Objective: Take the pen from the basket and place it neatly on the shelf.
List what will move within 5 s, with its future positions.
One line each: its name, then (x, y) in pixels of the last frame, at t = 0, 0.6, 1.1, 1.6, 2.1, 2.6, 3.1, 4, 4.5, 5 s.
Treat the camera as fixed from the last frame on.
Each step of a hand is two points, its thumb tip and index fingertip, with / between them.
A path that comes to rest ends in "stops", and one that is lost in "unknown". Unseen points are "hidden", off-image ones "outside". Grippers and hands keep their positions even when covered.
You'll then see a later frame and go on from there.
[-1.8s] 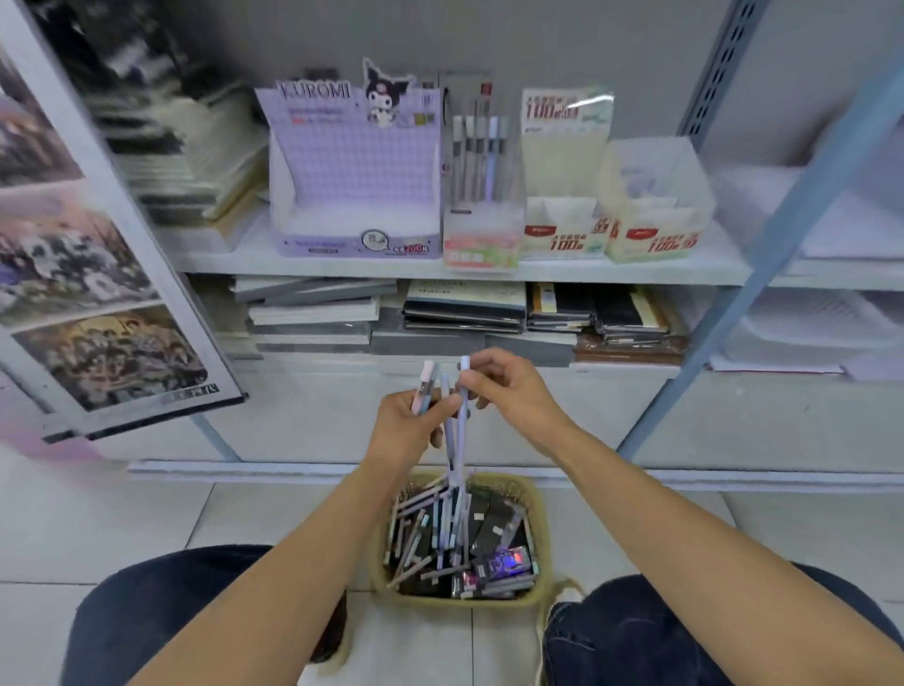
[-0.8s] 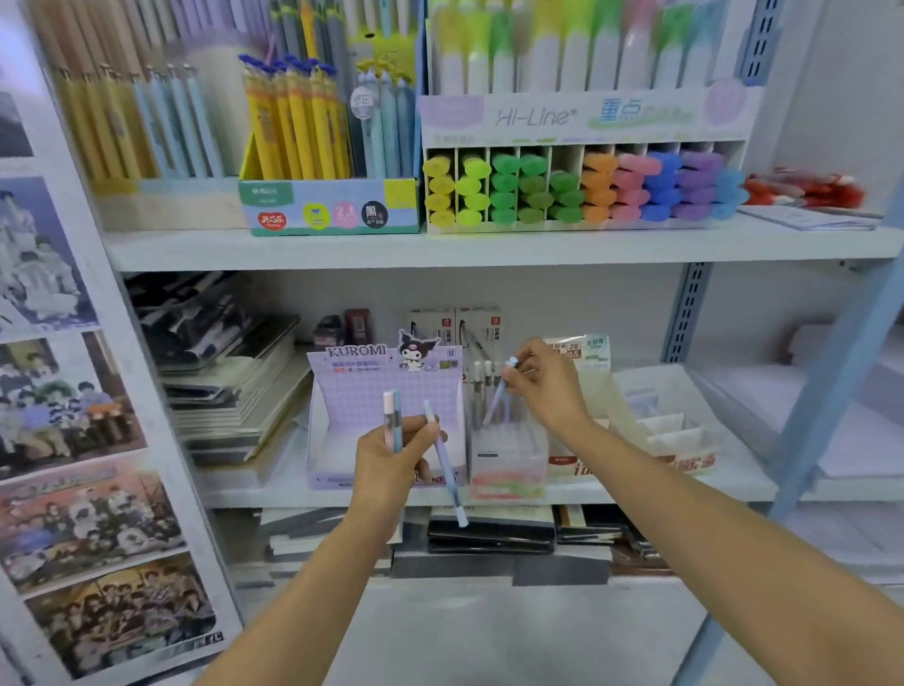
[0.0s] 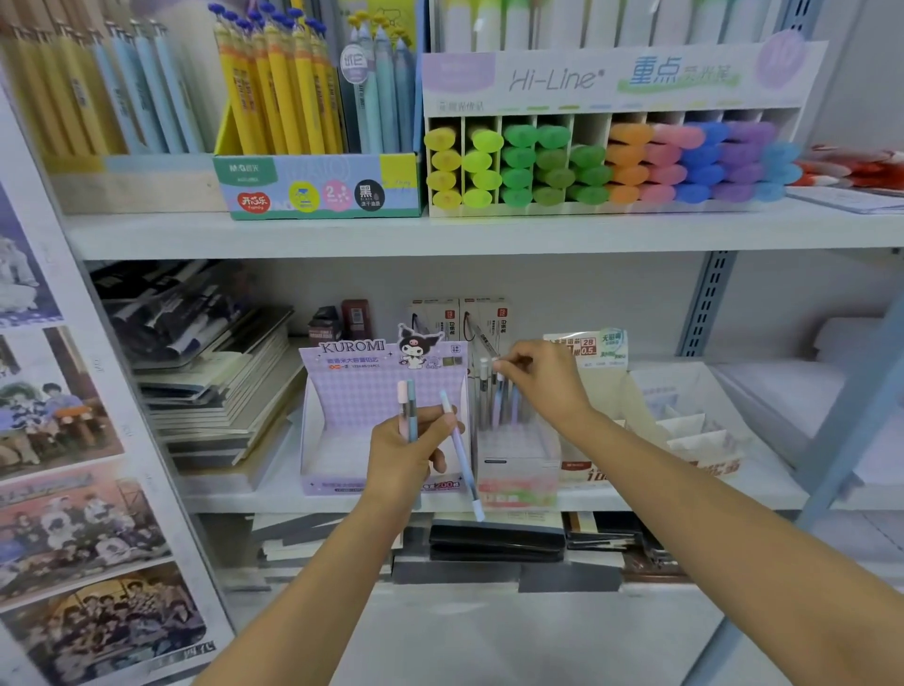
periwinkle pen: (462, 455) (483, 423) (550, 372) (516, 392) (514, 382) (508, 396) hidden hidden hidden hidden
light blue pen: (412, 421) (409, 407) (447, 462) (447, 432) (451, 423) (458, 422) (520, 383) (521, 394) stops
pink-capped grey pen: (403, 419) (399, 401) (438, 443) (435, 437) (438, 442) (440, 444) (459, 439) (464, 433) (486, 431) (554, 382)
left hand: (448, 415)/(453, 417) (453, 394)/(450, 401) (464, 421)/(468, 431) (455, 406)/(477, 411) (452, 421)/(471, 420) (459, 423)/(480, 427) (476, 414)/(493, 418) (471, 419)/(473, 421) (485, 414)/(507, 422) (515, 497)/(520, 433)
right hand: (494, 361)/(500, 368) (512, 466)/(507, 450) (580, 340)/(572, 338) (523, 363)/(518, 363) (513, 363)/(515, 350) (507, 356)/(508, 340) (563, 328)/(558, 318) (521, 368)/(522, 366) (506, 381)/(494, 367) (574, 347)/(564, 349)

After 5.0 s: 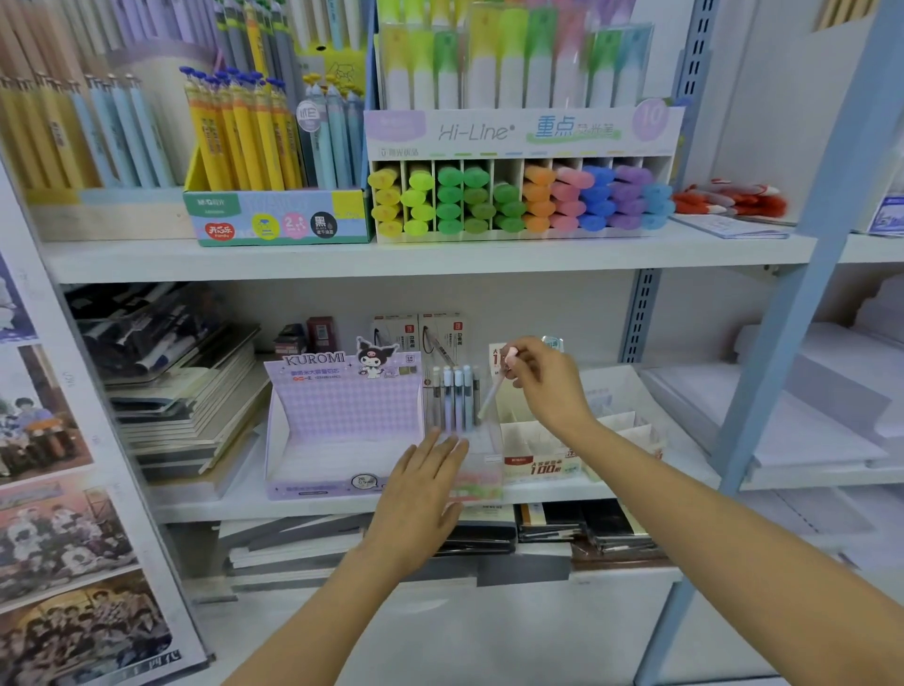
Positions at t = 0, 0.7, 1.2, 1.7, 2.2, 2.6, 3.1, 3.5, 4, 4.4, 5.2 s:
pink-capped grey pen: (496, 385) (483, 394) stops
grey pen: hidden hidden hidden hidden hidden hidden hidden outside outside outside (520, 641)
purple pen: hidden hidden hidden hidden hidden outside outside outside outside outside (451, 624)
pastel green pen: hidden hidden hidden hidden hidden hidden outside outside outside (444, 665) (422, 584)
pale pink pen: hidden hidden hidden hidden hidden hidden outside outside outside outside (431, 604)
pale pink pen: hidden hidden hidden outside outside outside outside outside outside outside (431, 683)
left hand: (462, 488)/(466, 431) (453, 497)/(462, 433) (444, 490)/(461, 431) (385, 681)/(398, 647) outside outside outside outside outside (478, 684)/outside (458, 596)/(474, 621)
right hand: (511, 353)/(503, 355) (489, 367)/(483, 363) (481, 386)/(476, 370) (408, 598)/(393, 595) outside outside outside outside outside (516, 643)/(517, 631) (515, 670)/(514, 640)

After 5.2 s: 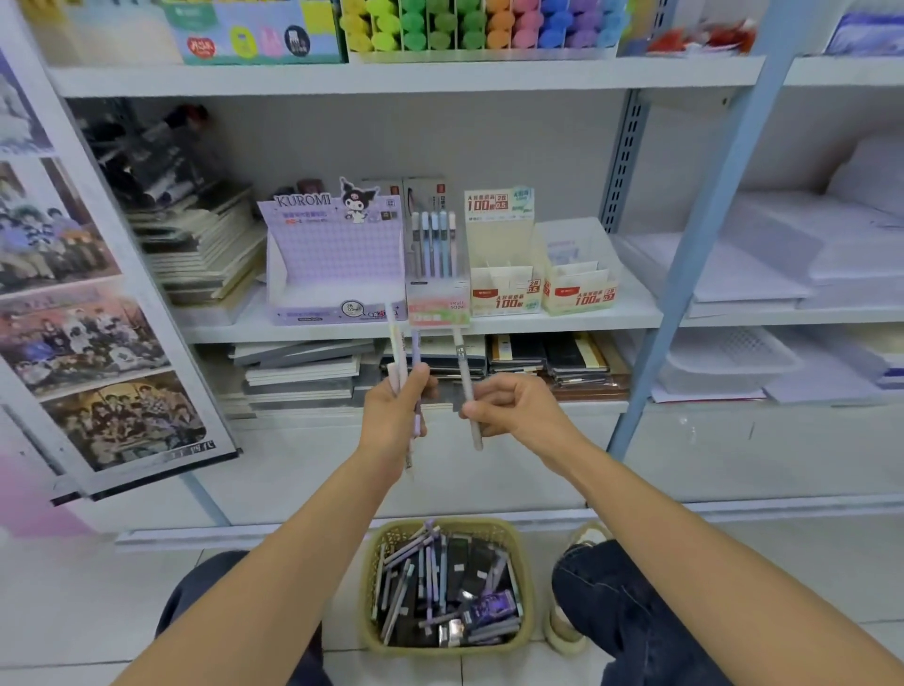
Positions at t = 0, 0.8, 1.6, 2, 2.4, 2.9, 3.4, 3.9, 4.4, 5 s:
grey pen: (468, 389) (423, 303) (415, 234) (412, 237) (410, 232) (407, 225) (407, 225) hidden hidden hidden
purple pen: (417, 382) (426, 258) (360, 258) (351, 260) (367, 263) (389, 251) (403, 259) (425, 218) (431, 233) (430, 240)
pastel green pen: (394, 354) (425, 236) (354, 230) (346, 227) (363, 226) (318, 212) (348, 207) (372, 217) (380, 231) (394, 233)
pale pink pen: (401, 368) (409, 257) (345, 243) (337, 242) (353, 241) (312, 234) (342, 227) (364, 229) (355, 246) (357, 248)
pale pink pen: (400, 417) (394, 303) (338, 285) (328, 286) (343, 292) (314, 279) (346, 286) (357, 289) (349, 293) (344, 294)
left hand: (422, 363)/(434, 382) (429, 264)/(434, 287) (363, 248)/(381, 263) (354, 247)/(374, 262) (370, 248)/(390, 266) (337, 231)/(355, 254) (386, 239)/(384, 245) (379, 243)/(384, 245) (371, 250)/(381, 257) (372, 255)/(384, 257)
right hand: (463, 410)/(465, 395) (439, 253)/(439, 260) (425, 221)/(426, 221) (416, 222)/(419, 217) (385, 218)/(381, 211) (433, 253)/(433, 259) (417, 267)/(406, 277) (437, 187)/(434, 183) (440, 213)/(438, 212) (430, 206)/(429, 199)

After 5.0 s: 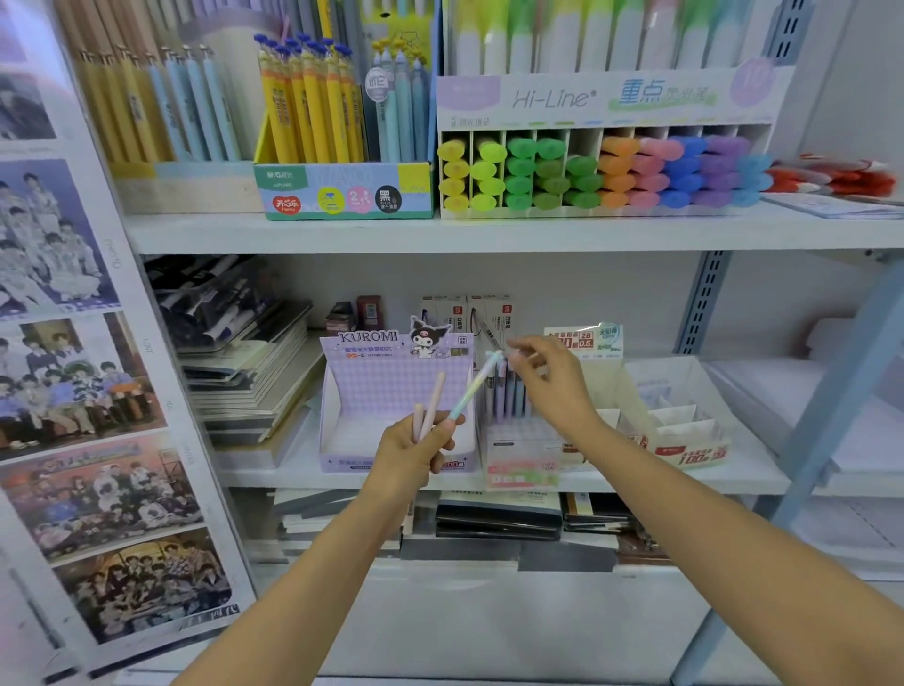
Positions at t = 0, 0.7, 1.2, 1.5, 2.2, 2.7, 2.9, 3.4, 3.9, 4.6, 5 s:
pastel green pen: (473, 389) (478, 400) (512, 438) (539, 362) (518, 383) (515, 390) stops
pale pink pen: (431, 407) (418, 416) (468, 395) (457, 414) (448, 423) (485, 402) (475, 405) (520, 429) (555, 361) (527, 389) (525, 391)
pale pink pen: (414, 464) (423, 449) (452, 454) (447, 448) (426, 460) (425, 459) (439, 454) (461, 450) (472, 444) (472, 443) (474, 415)
left hand: (448, 417)/(460, 417) (457, 389)/(455, 381) (504, 409)/(504, 408) (457, 395)/(469, 407) (451, 420)/(462, 415) (470, 421)/(467, 419) (481, 413)/(474, 402) (509, 409)/(511, 418) (472, 402)/(496, 414) (471, 406)/(477, 419) (451, 400)/(457, 403)
right hand: (511, 354)/(508, 342) (528, 435)/(521, 431) (503, 387)/(495, 381) (559, 326)/(555, 326) (517, 366)/(519, 346) (507, 366)/(497, 352) (522, 393)/(512, 384) (534, 390)/(517, 377) (570, 332)/(572, 327) (529, 368)/(531, 357) (536, 370)/(530, 359)

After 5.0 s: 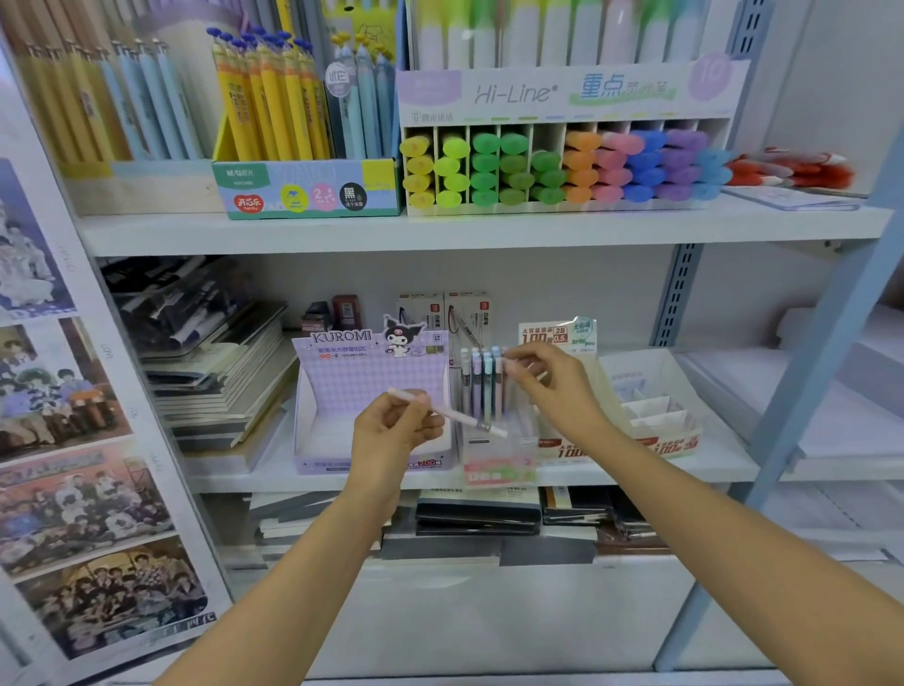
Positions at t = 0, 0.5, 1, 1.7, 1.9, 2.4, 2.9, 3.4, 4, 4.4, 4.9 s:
pale pink pen: (448, 413) (503, 401) (527, 382) (509, 388) stops
left hand: (423, 398)/(430, 401) (473, 423)/(472, 419) (478, 470)/(495, 423) (466, 475)/(489, 426) (464, 477)/(485, 429) outside outside outside outside outside (454, 681)/outside
right hand: (509, 367)/(504, 355) (538, 379)/(533, 366) (546, 354)/(545, 348) (513, 374)/(510, 358) (515, 375)/(511, 350) (442, 683)/(439, 678) outside outside outside outside outside

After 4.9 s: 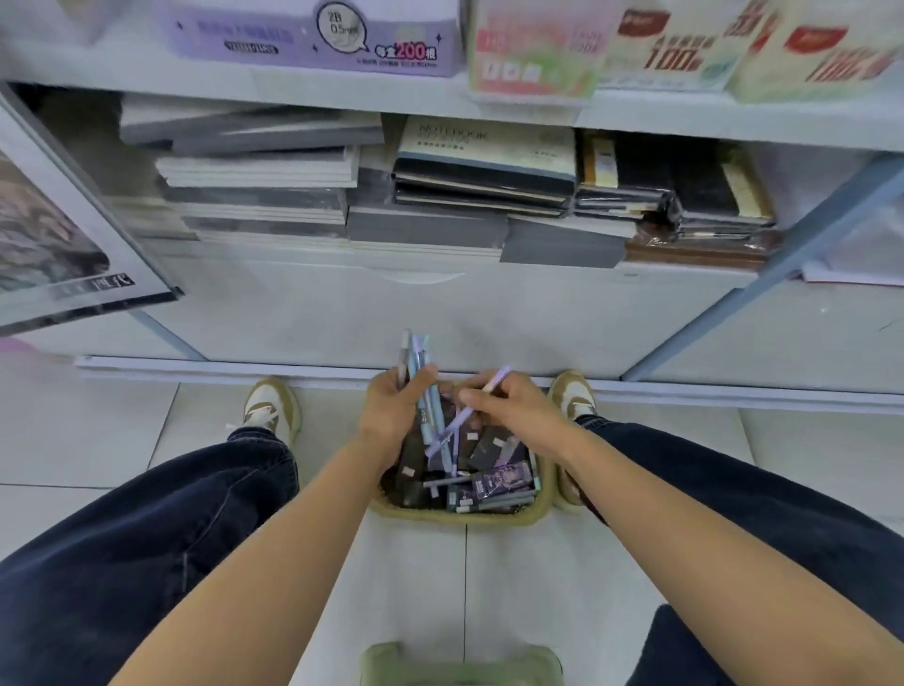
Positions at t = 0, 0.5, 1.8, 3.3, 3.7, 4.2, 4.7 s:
lavender pen: (469, 410) (531, 346) (530, 67) hidden hidden hidden hidden
light blue pen: (432, 403) (418, 419) (471, 48) outside outside outside outside
bunch of pastel pens: (420, 393) (419, 399) outside outside outside outside outside
left hand: (435, 366)/(438, 384) (449, 354)/(458, 379) outside/(506, 43) outside outside outside outside
right hand: (460, 394)/(453, 394) (533, 322)/(544, 337) outside outside outside outside outside

